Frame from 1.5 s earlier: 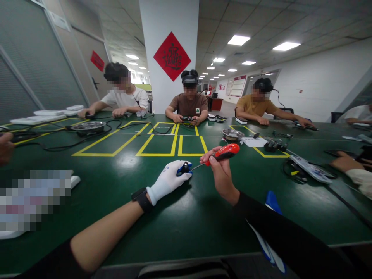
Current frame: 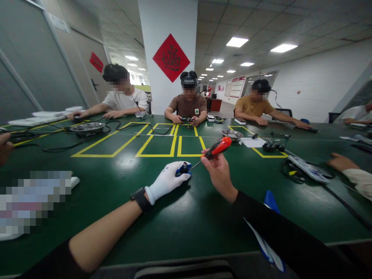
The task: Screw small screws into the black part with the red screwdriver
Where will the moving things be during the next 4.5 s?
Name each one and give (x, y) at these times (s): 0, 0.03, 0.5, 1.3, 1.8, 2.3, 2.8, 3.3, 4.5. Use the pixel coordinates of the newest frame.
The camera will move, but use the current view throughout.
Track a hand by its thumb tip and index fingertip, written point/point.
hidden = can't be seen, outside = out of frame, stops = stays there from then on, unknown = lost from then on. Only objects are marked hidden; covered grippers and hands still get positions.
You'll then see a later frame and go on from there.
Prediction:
right hand: (204, 158)/(205, 150) (203, 158)/(205, 151) (201, 160)/(204, 160) (202, 159)/(203, 150) (204, 157)/(207, 156) (205, 159)/(207, 150) (203, 159)/(206, 155) (209, 158)/(210, 150) (210, 159)/(210, 147)

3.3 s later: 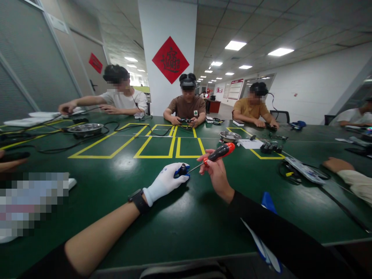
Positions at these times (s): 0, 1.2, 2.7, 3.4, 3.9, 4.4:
right hand: (208, 159)/(208, 152) (208, 160)/(208, 148) (205, 159)/(206, 150) (201, 163)/(204, 152) (198, 164)/(203, 159) (204, 158)/(200, 152)

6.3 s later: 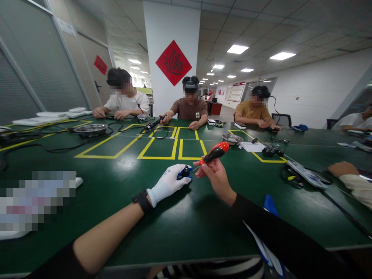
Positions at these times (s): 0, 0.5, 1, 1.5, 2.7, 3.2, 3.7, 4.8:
red and black screwdriver: (210, 156) (212, 156) (214, 157) (214, 156) (211, 162) (212, 161) (211, 158) (220, 166)
right hand: (203, 165)/(204, 158) (207, 163)/(205, 155) (203, 165)/(208, 160) (206, 163)/(207, 157) (203, 169)/(204, 159) (204, 168)/(205, 158) (206, 165)/(206, 153) (206, 163)/(210, 164)

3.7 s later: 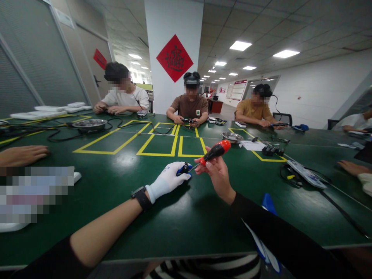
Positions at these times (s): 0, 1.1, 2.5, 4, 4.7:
red and black screwdriver: (211, 155) (219, 163) (218, 157) (224, 159) (220, 159)
left hand: (190, 174)/(190, 171) (189, 175)/(192, 167) (190, 174)/(191, 168) (190, 174)/(192, 167) (189, 178)/(185, 158)
right hand: (206, 162)/(206, 150) (206, 160)/(209, 161) (207, 159)/(210, 155) (217, 155)/(212, 158) (214, 156)/(212, 159)

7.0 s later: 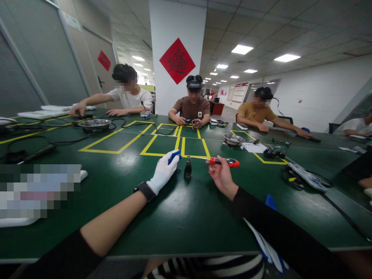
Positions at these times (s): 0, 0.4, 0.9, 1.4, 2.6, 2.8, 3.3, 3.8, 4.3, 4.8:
red and black screwdriver: (216, 161) (215, 161) (219, 159) (199, 181) (197, 185) stops
left hand: (178, 157)/(180, 151) (184, 160)/(187, 156) (178, 156)/(182, 156) (183, 160)/(185, 157) (192, 174)/(197, 172) (191, 174)/(196, 173) (192, 176)/(196, 176) (191, 174)/(194, 175) (187, 166)/(184, 153) (190, 176)/(193, 157)
right hand: (218, 156)/(213, 160) (217, 157)/(212, 161) (215, 157)/(212, 153) (202, 182)/(193, 178) (198, 174)/(194, 173) (197, 175)/(195, 173) (197, 178)/(196, 177) (197, 176)/(197, 175) (199, 172)/(199, 171) (197, 175)/(196, 174)

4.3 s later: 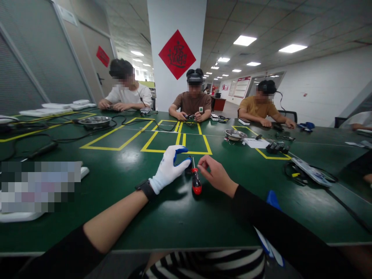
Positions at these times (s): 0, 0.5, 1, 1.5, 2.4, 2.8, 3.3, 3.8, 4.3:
red and black screwdriver: (195, 179) (195, 179) (195, 179) (195, 179) (195, 179) (195, 179) (201, 181) (205, 183) (218, 126)
left hand: (188, 161)/(184, 149) (191, 171)/(193, 153) (193, 175)/(197, 157) (193, 175)/(196, 157) (194, 175)/(197, 159) (194, 174)/(197, 158) (191, 172)/(193, 156) stops
right hand: (200, 167)/(200, 166) (198, 170)/(197, 170) (195, 171)/(195, 171) (195, 172)/(195, 173) (196, 171)/(196, 171) (197, 170)/(195, 170) (203, 175)/(196, 176) (201, 177)/(202, 179) (204, 131)/(212, 141)

